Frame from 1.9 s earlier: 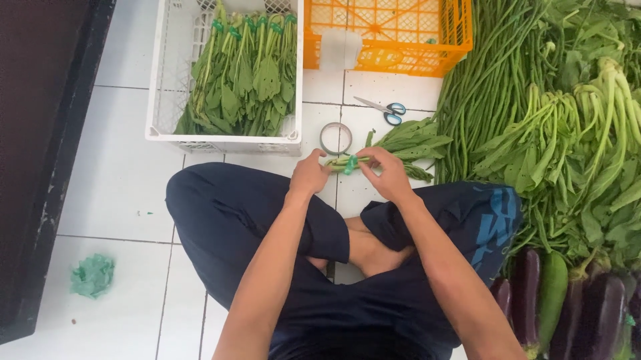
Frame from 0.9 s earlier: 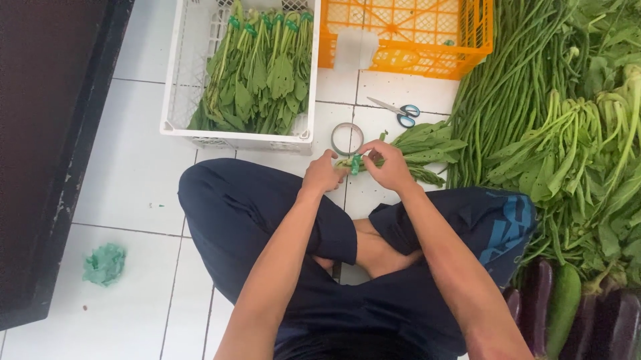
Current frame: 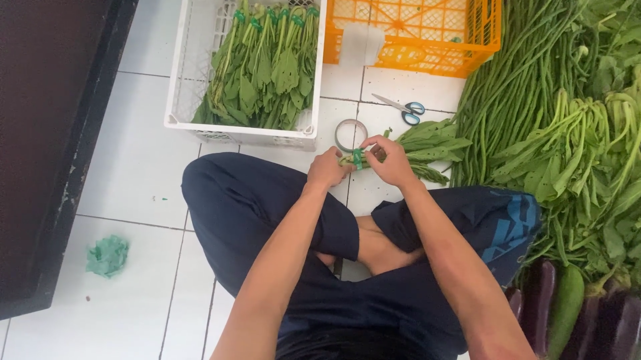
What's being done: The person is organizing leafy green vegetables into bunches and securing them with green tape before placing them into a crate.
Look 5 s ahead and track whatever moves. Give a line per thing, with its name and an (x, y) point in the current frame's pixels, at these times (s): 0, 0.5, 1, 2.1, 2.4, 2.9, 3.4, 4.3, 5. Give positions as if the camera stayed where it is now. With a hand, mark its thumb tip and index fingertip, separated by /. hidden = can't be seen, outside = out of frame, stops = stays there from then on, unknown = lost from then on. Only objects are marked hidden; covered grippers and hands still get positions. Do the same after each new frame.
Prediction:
left hand: (349, 167)/(338, 157) (354, 165)/(337, 159) (355, 169)/(342, 158) (352, 165)/(343, 155) (348, 165)/(341, 154) (348, 152)/(345, 152) (349, 153)/(343, 153) (352, 165)/(345, 156) (349, 170)/(348, 157)

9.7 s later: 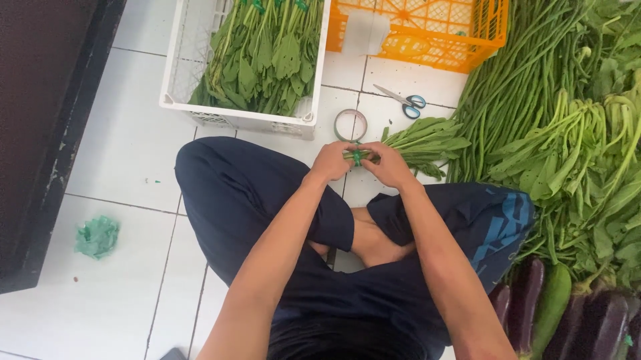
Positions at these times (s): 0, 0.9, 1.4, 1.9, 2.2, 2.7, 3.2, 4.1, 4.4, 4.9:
left hand: (351, 162)/(354, 148) (351, 162)/(352, 149) (351, 164)/(353, 150) (352, 163)/(355, 151) (352, 173)/(353, 154) (356, 163)/(353, 146) (359, 154)/(354, 147) stops
right hand: (362, 160)/(357, 145) (361, 162)/(357, 147) (363, 162)/(359, 147) (364, 162)/(360, 147) (364, 162)/(361, 147) (375, 147)/(366, 138) (374, 148)/(366, 138) (365, 157)/(361, 140) stops

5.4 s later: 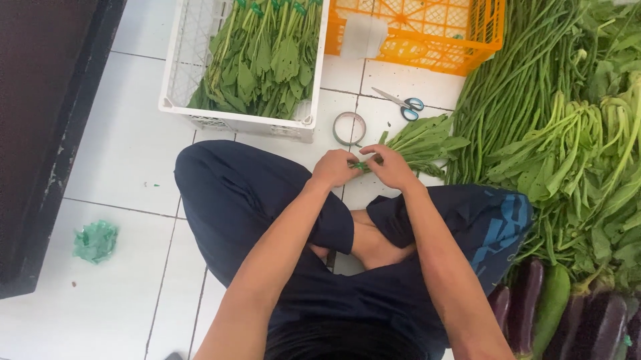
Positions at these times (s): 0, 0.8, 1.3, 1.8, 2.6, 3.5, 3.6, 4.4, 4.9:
left hand: (359, 170)/(356, 162) (359, 172)/(353, 169) (357, 174)/(353, 169) (356, 181)/(351, 166) (358, 167)/(359, 166) (359, 170)/(360, 166) (359, 170)/(360, 165) (363, 168)/(361, 151) (366, 152)/(361, 137)
right hand: (371, 162)/(361, 153) (365, 160)/(361, 154) (363, 162)/(362, 155) (364, 162)/(361, 156) (364, 163)/(361, 155) (365, 163)/(361, 155) (365, 163)/(362, 155) (374, 171)/(380, 148) (391, 163)/(388, 126)

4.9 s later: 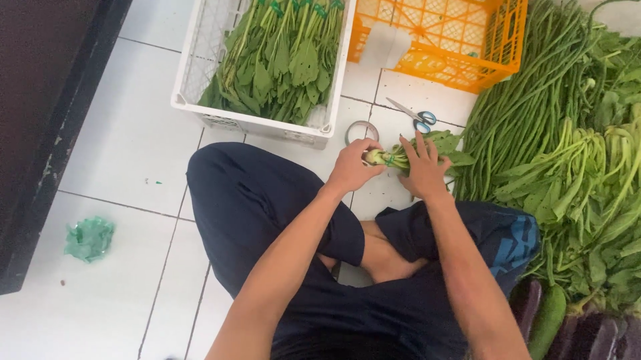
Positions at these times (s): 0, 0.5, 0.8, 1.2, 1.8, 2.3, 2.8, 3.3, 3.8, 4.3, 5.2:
taped bunch of leafy greens: (416, 157) (417, 154) (426, 137) (413, 51) (262, 26) (238, 37) (249, 47) (236, 44) (230, 45) (232, 40) (232, 40)
left hand: (385, 166)/(380, 150) (383, 157)/(381, 137) (354, 110)/(343, 81) (251, 60)/(227, 46) (269, 80)/(240, 65) (273, 94)/(265, 80) (266, 107)/(260, 96) (277, 105)/(272, 97) (275, 107)/(272, 101) (262, 53)/(251, 37) (364, 188)/(370, 184)
right hand: (402, 176)/(403, 139) (405, 165)/(404, 144) (419, 146)/(424, 123) (393, 74)/(400, 62) (236, 4)/outside (220, 32)/outside (241, 37)/(248, 14) (222, 66)/(228, 48) (219, 66)/(221, 46) (379, 137)/(382, 118) (479, 152)/(480, 147)

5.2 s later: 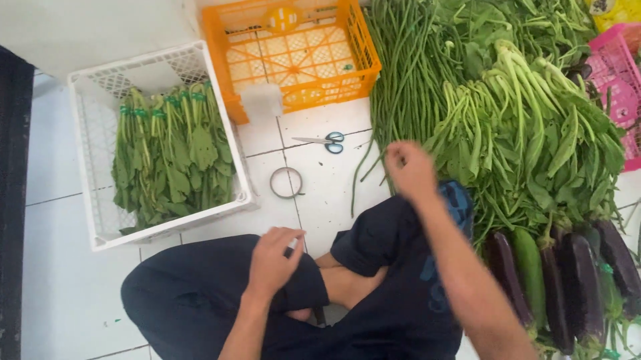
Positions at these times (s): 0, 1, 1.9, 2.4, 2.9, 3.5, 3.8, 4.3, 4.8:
slender leafy green stalk: (448, 125) (486, 123) (573, 128) hidden hidden hidden hidden hidden hidden
broad-leafed green stalk: (459, 135) (459, 135) (459, 135) (461, 133) (470, 121) (474, 123) (449, 119) (336, 197) (312, 193)
leafy green stalk: hidden hidden (476, 133) (476, 136) (487, 129) (491, 132) (468, 151) (352, 210) (368, 210)
left hand: (301, 240)/(304, 235) (319, 237)/(321, 230) (318, 239)/(321, 229) (316, 238)/(318, 230) (315, 238)/(318, 232) (313, 246)/(316, 239) (314, 244)/(315, 233) (352, 182)/(344, 159) (308, 186)/(302, 169)
right hand: (390, 155)/(390, 149) (517, 94)/(523, 84) (468, 98)/(480, 87) (453, 103)/(465, 99) (493, 89)/(495, 85) (490, 98)/(492, 89) (455, 124)/(469, 120) (332, 203)/(343, 195) (366, 186)/(352, 187)

